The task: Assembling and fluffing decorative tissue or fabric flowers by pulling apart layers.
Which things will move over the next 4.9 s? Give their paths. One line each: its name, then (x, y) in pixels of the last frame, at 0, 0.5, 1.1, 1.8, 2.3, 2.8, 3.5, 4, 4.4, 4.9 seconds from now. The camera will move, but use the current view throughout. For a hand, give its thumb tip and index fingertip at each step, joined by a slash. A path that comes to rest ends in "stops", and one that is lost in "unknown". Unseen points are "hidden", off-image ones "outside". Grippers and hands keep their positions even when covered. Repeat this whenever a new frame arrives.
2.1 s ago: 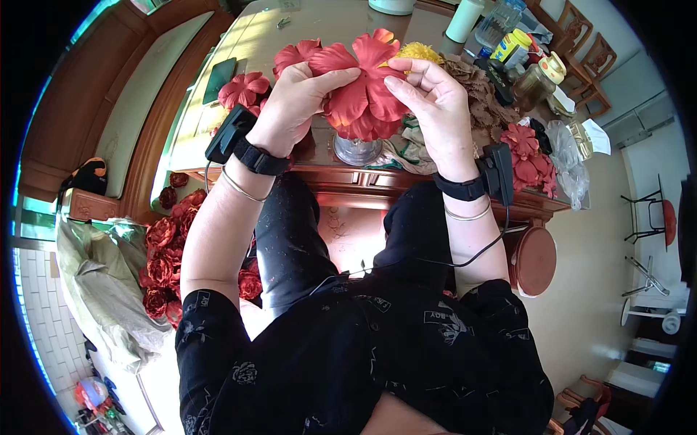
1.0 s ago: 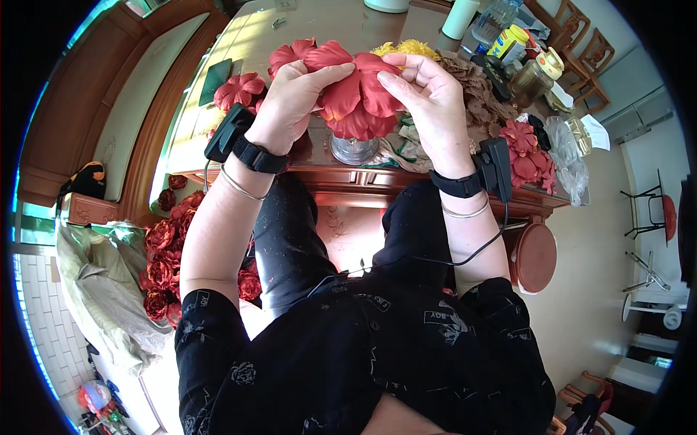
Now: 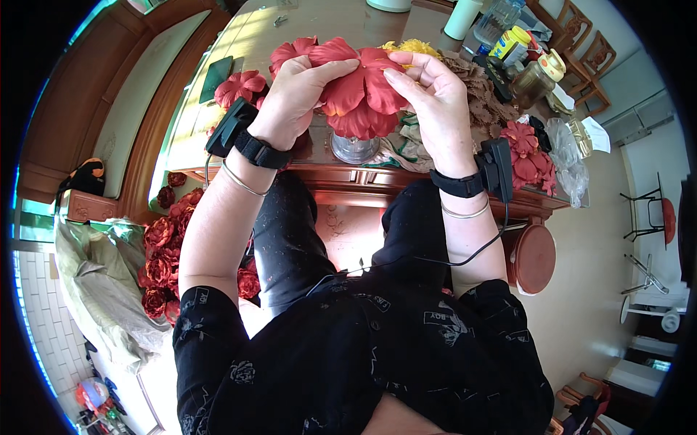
red fabric petal layer: (362, 66) (361, 69) (360, 76) (360, 82) (361, 83) (362, 83) (357, 89) (363, 89) stops
left hand: (351, 61)/(356, 62) (350, 63)/(354, 65) (351, 72)/(354, 77) (353, 78)/(353, 82) (350, 78)/(355, 80) (353, 78)/(356, 82) (339, 73)/(342, 77) (312, 79)/(314, 77) (314, 136)/(314, 132) (274, 167)/(275, 162)
right hand: (389, 75)/(391, 58) (390, 78)/(391, 62) (382, 94)/(386, 82) (374, 103)/(382, 94) (385, 109)/(392, 90) (390, 106)/(404, 91) (371, 93)/(373, 87) (404, 126)/(409, 111) (408, 165)/(410, 155) (377, 166)/(379, 160)

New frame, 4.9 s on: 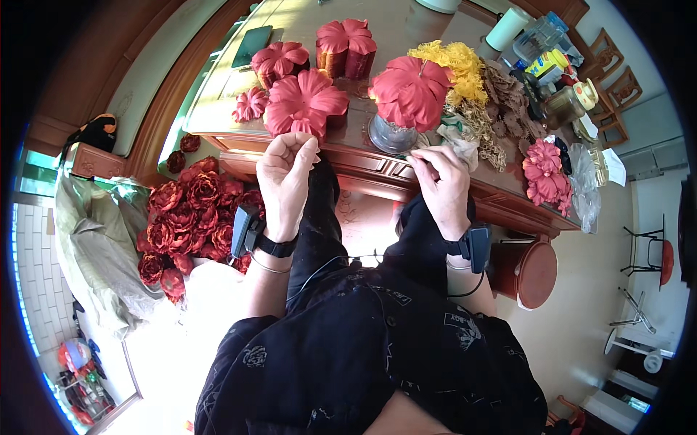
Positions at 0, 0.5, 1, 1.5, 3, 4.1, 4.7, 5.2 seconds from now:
large red fabric petal layer: (305, 104) (305, 104) (294, 99) (318, 136) (353, 131) (424, 64) (422, 70) (415, 81)
left hand: (312, 142)/(313, 138) (286, 146)/(287, 144) (313, 139)/(303, 119) (288, 161)/(315, 149) (332, 147)/(332, 129) (408, 57)/(409, 57) (403, 64)/(403, 65) (396, 80)/(399, 74)
right hand: (414, 159)/(417, 153) (328, 133)/(334, 109) (318, 101)/(323, 95) (354, 165)/(346, 146) (440, 161)/(447, 128) (444, 60)/(436, 63) (437, 66)/(431, 71) (424, 84)/(422, 86)

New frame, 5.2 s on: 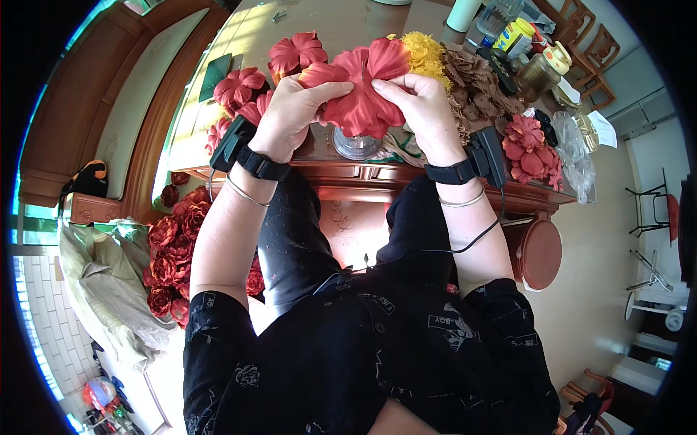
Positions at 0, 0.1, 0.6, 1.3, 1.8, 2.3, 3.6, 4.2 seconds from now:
large red fabric petal layer: (256, 111) (256, 111) (256, 111) (256, 111) (256, 111) (256, 111) (242, 141) (216, 150)
left hand: (344, 87)/(348, 80) (347, 82)/(349, 77) (316, 84)/(327, 81) (316, 84)/(324, 91) (310, 89)/(316, 98) (297, 120)/(310, 126) (266, 181)/(267, 175) (278, 163)/(266, 144)
right hand: (374, 84)/(375, 86) (374, 83)/(374, 85) (375, 82)/(372, 86) (386, 78)/(383, 93) (398, 83)/(383, 86) (396, 142)/(404, 137) (273, 138)/(275, 132) (262, 133)/(262, 122)

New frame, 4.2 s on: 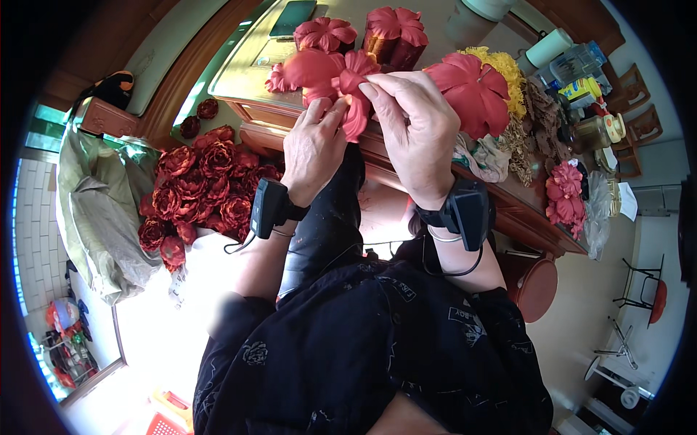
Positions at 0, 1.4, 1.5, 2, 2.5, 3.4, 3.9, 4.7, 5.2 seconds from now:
large red fabric petal layer: (335, 83) (503, 119) (508, 105) (503, 73) (495, 70) (491, 69) (486, 72) (473, 82) (469, 82)
left hand: (351, 125)/(345, 101) (457, 104)/(460, 90) (467, 86)/(470, 74) (469, 59)/(470, 55) (468, 55)/(469, 53) (467, 59)/(469, 53) (467, 58)/(469, 58) (459, 71)/(461, 68) (458, 72)/(460, 71)
right hand: (372, 88)/(377, 77) (501, 120)/(498, 107) (510, 105)/(505, 93) (514, 78)/(510, 72) (506, 75)/(503, 70) (507, 75)/(504, 72) (503, 77)/(500, 74) (485, 91)/(485, 94) (476, 98)/(476, 95)

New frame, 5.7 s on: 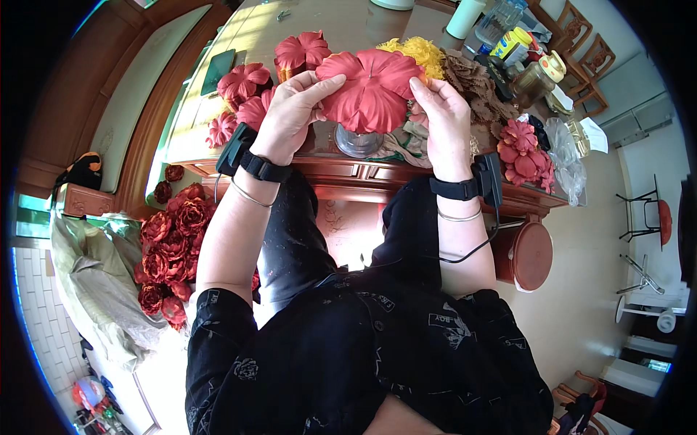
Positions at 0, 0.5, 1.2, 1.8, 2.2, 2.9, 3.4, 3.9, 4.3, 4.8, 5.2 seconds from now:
small red fabric petal layer: (243, 79) (243, 79) (243, 79) (243, 79) (243, 79) (243, 79) (242, 81) (241, 81) (242, 79) (243, 75) (247, 55)
left hand: (338, 78)/(339, 76) (346, 93)/(350, 75) (360, 110)/(364, 83) (317, 135)/(314, 114) (278, 165)/(280, 155) (227, 185)/(229, 179) (222, 142)/(222, 140) (234, 101)/(229, 95) (234, 92)/(234, 96) (242, 96)/(240, 84) (246, 98)/(243, 88)
right hand: (415, 81)/(415, 83) (413, 73)/(426, 64) (381, 79)/(379, 72) (410, 151)/(416, 138) (397, 158)/(400, 154) (235, 93)/(244, 78) (240, 87)/(247, 82) (244, 80)/(248, 77) (243, 78)/(248, 76) (248, 69)/(252, 70) (250, 51)/(254, 55)

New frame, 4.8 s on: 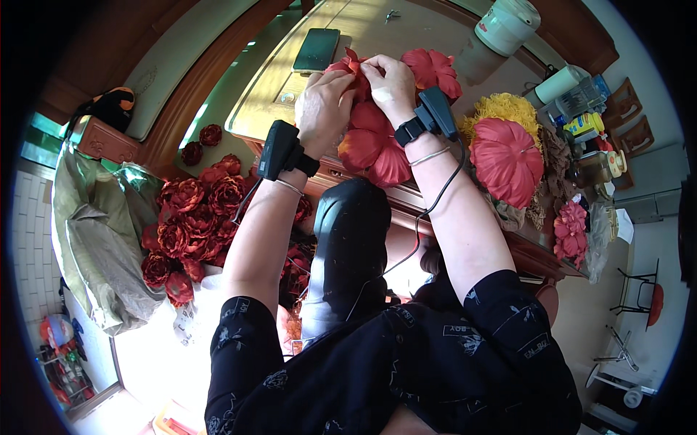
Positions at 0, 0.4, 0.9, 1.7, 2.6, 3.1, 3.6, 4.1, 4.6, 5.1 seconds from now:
small red fabric petal layer: (352, 65) (381, 50) (361, 119) (492, 169) (514, 126) (515, 124) (512, 127) (507, 127) (502, 130) (496, 131)
left hand: (352, 91)/(353, 76) (353, 94)/(353, 81) (376, 150)/(367, 126) (494, 170)/(496, 167) (515, 126)/(510, 128) (516, 125)/(509, 127) (515, 124)/(508, 129) (511, 128)/(499, 134) (502, 130)/(498, 135) (498, 134)/(492, 141)
right hand: (361, 63)/(364, 64) (397, 52)/(395, 56) (371, 135)/(373, 130) (517, 185)/(510, 176) (534, 139)/(527, 140) (537, 137)/(529, 140) (531, 138)/(525, 140) (523, 134)/(520, 134) (519, 135)/(519, 134) (511, 137)/(518, 137)

